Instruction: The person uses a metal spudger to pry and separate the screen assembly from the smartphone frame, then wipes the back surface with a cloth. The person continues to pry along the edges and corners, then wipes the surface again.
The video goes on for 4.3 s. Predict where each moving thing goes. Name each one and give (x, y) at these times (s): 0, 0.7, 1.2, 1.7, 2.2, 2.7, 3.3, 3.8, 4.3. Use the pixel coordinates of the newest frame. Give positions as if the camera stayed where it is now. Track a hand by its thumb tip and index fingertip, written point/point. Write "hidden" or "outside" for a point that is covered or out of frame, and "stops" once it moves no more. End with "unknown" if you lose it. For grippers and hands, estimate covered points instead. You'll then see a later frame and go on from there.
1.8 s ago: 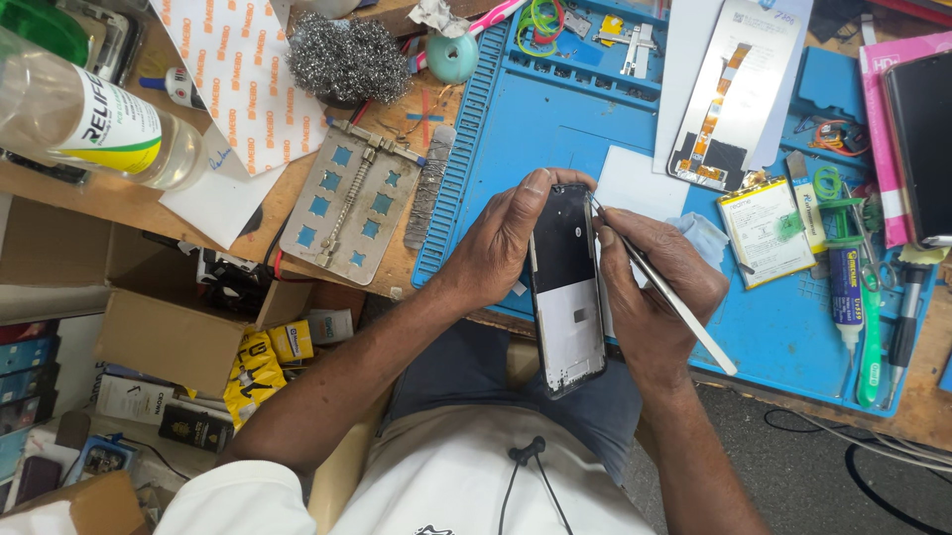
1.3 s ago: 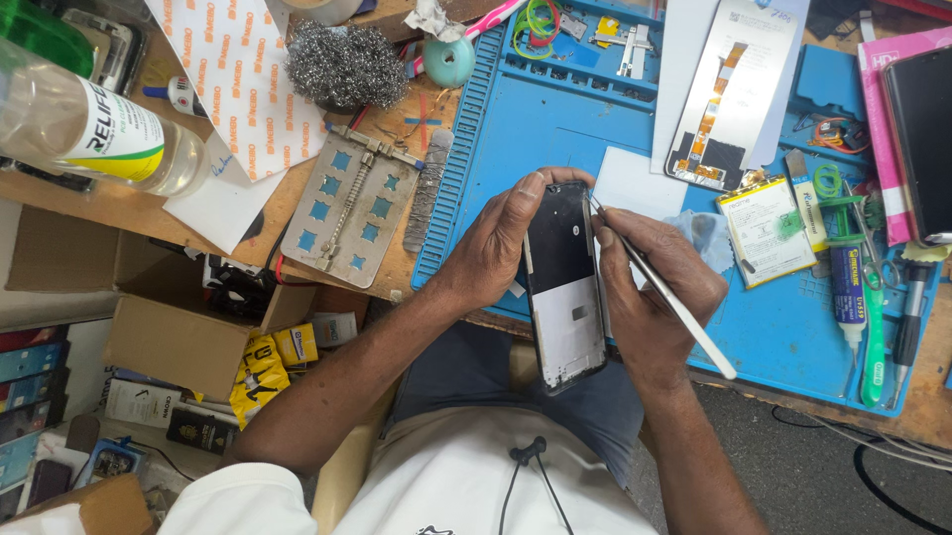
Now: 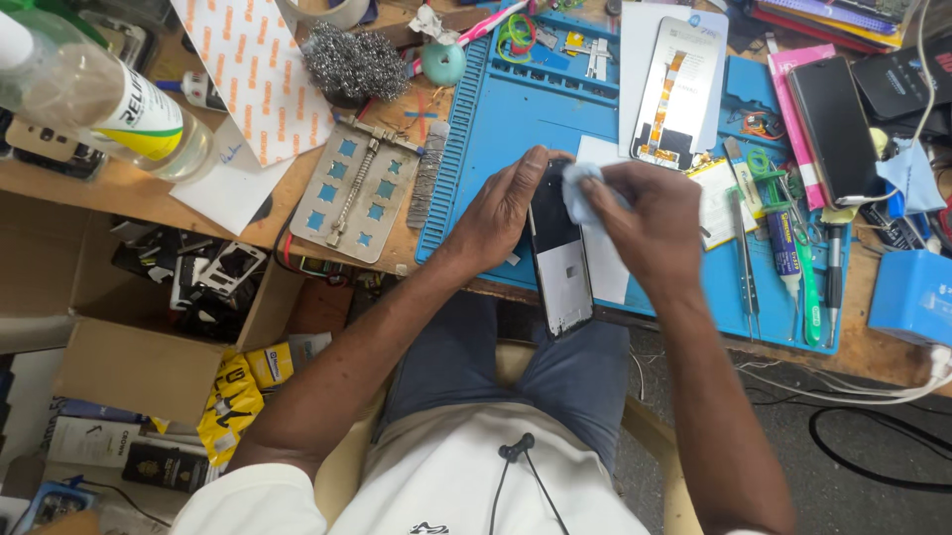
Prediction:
black and silver smartphone frame: (559, 247) (488, 230) (489, 228) (558, 245) stops
light blue cloth: (582, 193) (514, 180) (508, 153) (614, 228) (579, 196) (590, 271) (593, 304) (591, 252) (575, 175)
left hand: (530, 157)/(563, 161) (465, 141)/(503, 152) (476, 150)/(500, 145) (529, 153)/(567, 163) (530, 152)/(564, 164) stops
right hand: (594, 178)/(604, 168) (515, 180)/(530, 168) (513, 163)/(534, 149) (608, 225)/(610, 206) (573, 183)/(585, 175) (588, 261)/(599, 254) (589, 299)/(598, 290) (578, 241)/(589, 229) (570, 185)/(582, 178)

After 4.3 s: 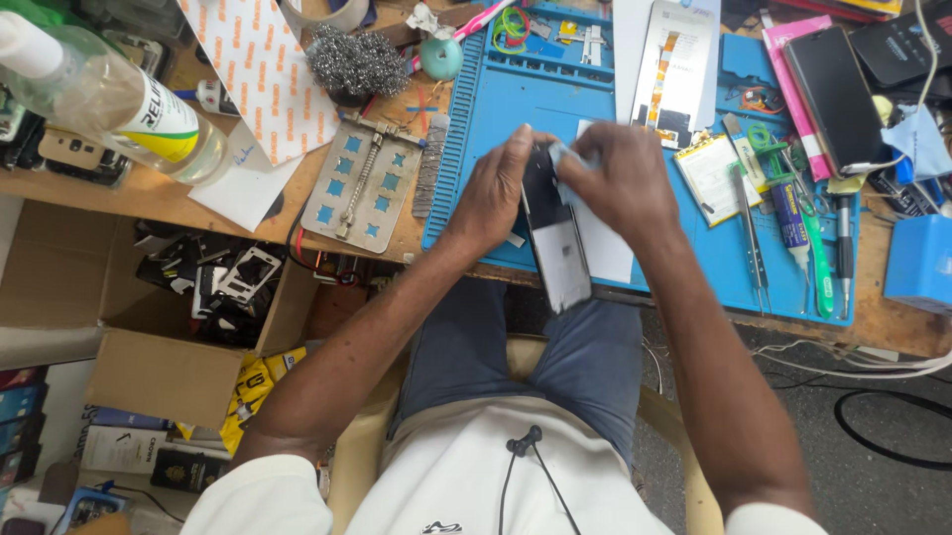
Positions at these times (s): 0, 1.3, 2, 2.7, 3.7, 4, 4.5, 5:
metal tweezers: (753, 239) (797, 255) (661, 227) (622, 231) (606, 231) (605, 231) (620, 232) (616, 230)
light blue cloth: (573, 158) (820, 205) stops
left hand: (519, 130)/(554, 149) (543, 126)/(559, 159) (561, 124)/(541, 176) (566, 124)/(541, 176) (560, 123)/(549, 176) (559, 122)/(555, 171) (555, 147)/(558, 152) (527, 205)/(548, 162)
right hand: (568, 168)/(581, 161) (754, 265)/(782, 256) (633, 206)/(633, 187) (600, 218)/(604, 186) (586, 218)/(589, 181) (584, 217)/(587, 180) (596, 213)/(597, 181) (584, 209)/(590, 182)

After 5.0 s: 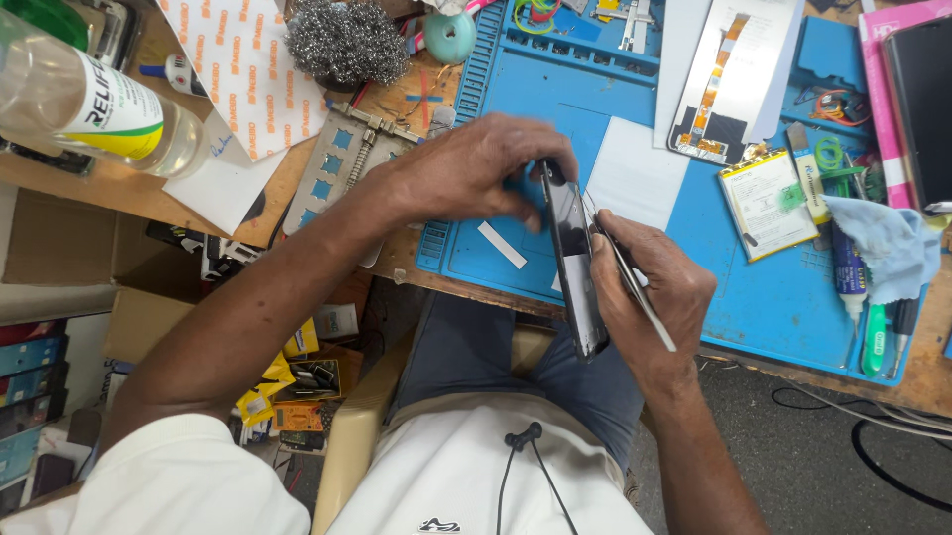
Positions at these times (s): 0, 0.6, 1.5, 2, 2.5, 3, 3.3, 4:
black and silver smartphone frame: (574, 259) (573, 264) (572, 265) (569, 261) (572, 257) (578, 237) (567, 235) (549, 250)
metal tweezers: (631, 276) (629, 281) (628, 277) (626, 277) (709, 256) (741, 244) (743, 215) (733, 108)
left hand: (534, 225)/(562, 178) (554, 188)/(568, 181) (555, 184)/(566, 182) (558, 185)/(568, 183) (558, 186)/(574, 183) (545, 134)/(571, 152) (572, 150)/(575, 132) (575, 172)/(575, 162)
right hand: (597, 241)/(607, 211) (598, 242)/(606, 213) (595, 238)/(600, 211) (595, 236)/(601, 208) (658, 228)/(665, 201) (691, 219)/(690, 198) (725, 203)/(725, 192) (639, 170)/(664, 145)

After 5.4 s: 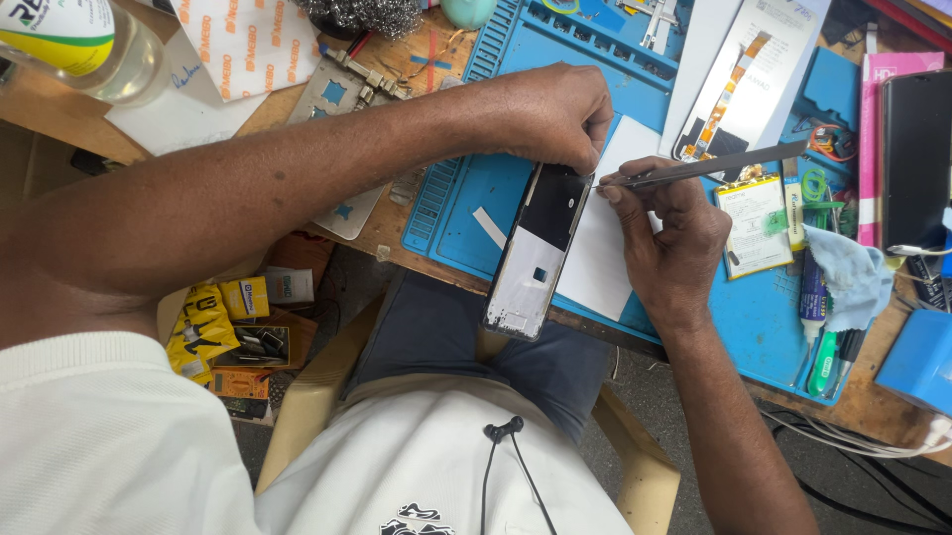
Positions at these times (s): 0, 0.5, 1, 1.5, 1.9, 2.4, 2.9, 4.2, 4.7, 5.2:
metal tweezers: (702, 168) (687, 186) (693, 186) (710, 168) (692, 183) (723, 166) (690, 166) (686, 183) (706, 171) (688, 177)
right hand: (614, 189)/(635, 167) (605, 192)/(618, 179) (605, 192)/(618, 181) (614, 187)/(631, 172) (605, 191)/(617, 180) (616, 190)/(624, 177) (604, 185)/(620, 173) (605, 189)/(616, 180) (613, 185)/(625, 178) (607, 188)/(624, 176)

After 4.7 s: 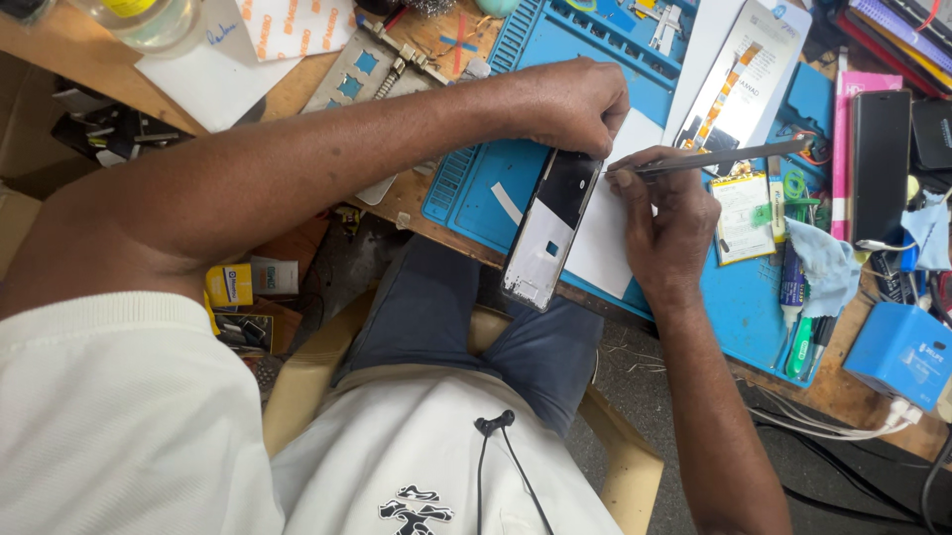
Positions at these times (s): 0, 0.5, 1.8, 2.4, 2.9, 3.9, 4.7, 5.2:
metal tweezers: (708, 159) (691, 164) (696, 163) (696, 161) (722, 157) (693, 160) (715, 261) (649, 250)
left hand: (592, 151)/(589, 140) (587, 153)/(589, 142) (590, 151)/(588, 141) (588, 151)/(588, 142) (587, 155)/(590, 149) (587, 155)/(590, 146) (574, 155)/(576, 154) (569, 160)/(562, 158)
right hand: (623, 169)/(634, 163) (617, 172)/(633, 162) (618, 174)/(631, 163) (616, 172)/(630, 161) (633, 165)/(641, 153) (610, 180)/(624, 168) (652, 218)/(667, 203) (604, 207)/(612, 185)

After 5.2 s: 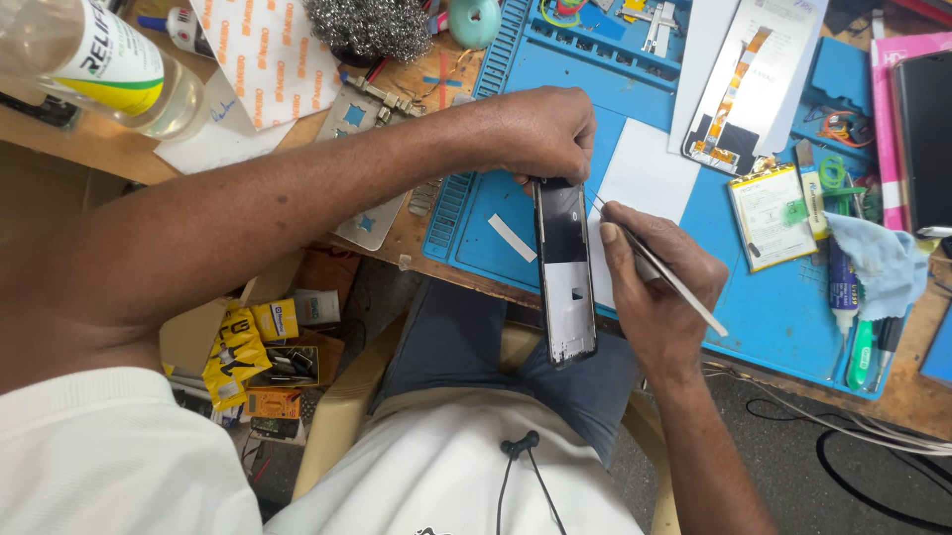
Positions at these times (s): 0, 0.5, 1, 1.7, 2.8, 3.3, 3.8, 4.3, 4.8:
metal tweezers: (662, 269) (636, 292) (622, 295) (614, 292) (611, 297) (639, 285) (624, 295) (624, 295) (644, 285)
right hand: (609, 227)/(614, 204) (601, 245)/(605, 214) (593, 252)/(599, 217) (589, 248)/(592, 215) (590, 259)/(593, 215) (609, 246)/(616, 208) (602, 255)/(601, 219) (598, 255)/(597, 218) (621, 245)/(631, 208)

